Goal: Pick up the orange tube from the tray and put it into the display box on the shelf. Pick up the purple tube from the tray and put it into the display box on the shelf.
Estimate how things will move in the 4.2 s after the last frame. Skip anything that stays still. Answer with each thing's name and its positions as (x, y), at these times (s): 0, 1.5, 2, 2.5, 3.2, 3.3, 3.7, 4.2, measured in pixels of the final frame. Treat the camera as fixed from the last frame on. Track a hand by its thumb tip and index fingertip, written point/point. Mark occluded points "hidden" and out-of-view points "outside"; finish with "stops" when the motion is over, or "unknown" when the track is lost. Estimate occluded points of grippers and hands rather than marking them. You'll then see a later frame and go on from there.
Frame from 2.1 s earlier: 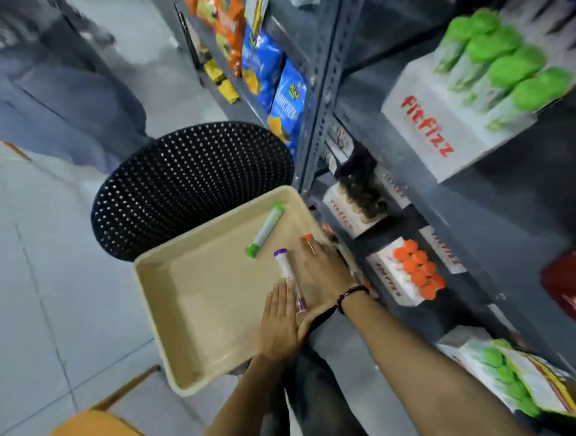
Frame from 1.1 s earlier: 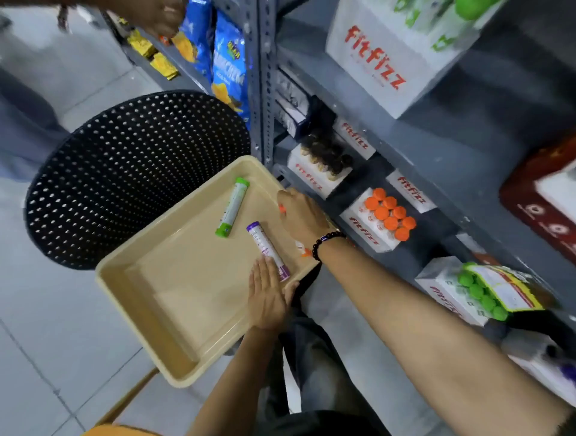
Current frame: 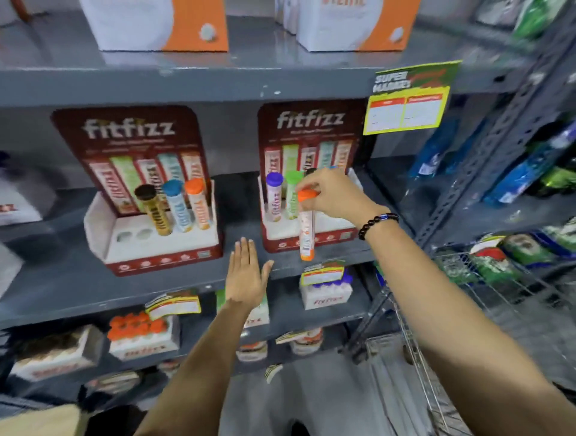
white tube with orange cap: (307, 226) (346, 183) (346, 184) (344, 188) (335, 191) stops
left hand: (271, 258)/(247, 240) (271, 255)/(246, 238) (271, 256)/(247, 238) (272, 256)/(247, 239) (139, 356)/(136, 364) (88, 406)/(89, 415) outside outside
right hand: (300, 205)/(299, 194) (354, 169)/(344, 154) (352, 170)/(343, 156) (349, 181)/(340, 164) (164, 252)/(152, 228) (106, 298)/(90, 277) outside outside

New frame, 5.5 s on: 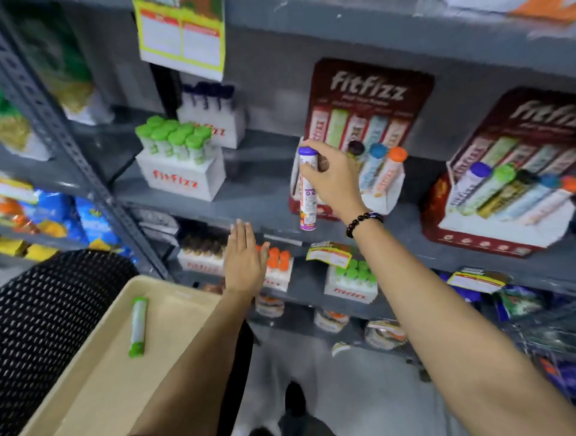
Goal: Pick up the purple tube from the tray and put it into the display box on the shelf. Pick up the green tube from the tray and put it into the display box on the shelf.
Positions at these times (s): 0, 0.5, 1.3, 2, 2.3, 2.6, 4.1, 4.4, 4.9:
white tube with purple cap: (308, 189) (331, 157) (314, 155) (308, 160) stops
white tube with green cap: (138, 326) (138, 326) (138, 326) (138, 326) (138, 326) (138, 326) (137, 327) (134, 292) (232, 190)
left hand: (265, 244)/(246, 234) (286, 215)/(267, 199) (289, 218)/(271, 199) (290, 218)/(271, 199) (273, 223)/(253, 205) (207, 278)/(193, 283) (183, 363)/(169, 377) (182, 349)/(167, 361) (222, 246)/(205, 247)
right hand: (304, 168)/(301, 148) (326, 142)/(329, 115) (324, 147)/(308, 129) (318, 152)/(307, 128) (295, 145)/(289, 111) (205, 203)/(188, 179) (128, 311)/(127, 306) (124, 277)/(120, 270) (230, 168)/(225, 148)

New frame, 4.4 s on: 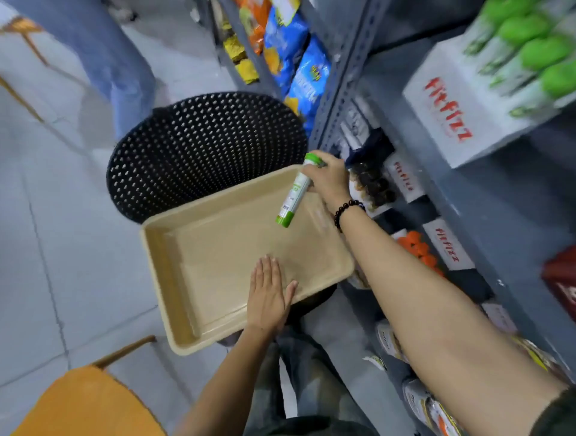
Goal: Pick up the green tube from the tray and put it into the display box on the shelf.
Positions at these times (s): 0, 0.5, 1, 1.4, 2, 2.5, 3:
white tube with green cap: (298, 190) (567, 214) outside outside outside outside outside
left hand: (294, 276)/(273, 261) (437, 247)/(400, 215) (523, 273)/(516, 223) (514, 279)/(513, 227) stops
right hand: (302, 169)/(303, 159) outside outside outside outside outside outside

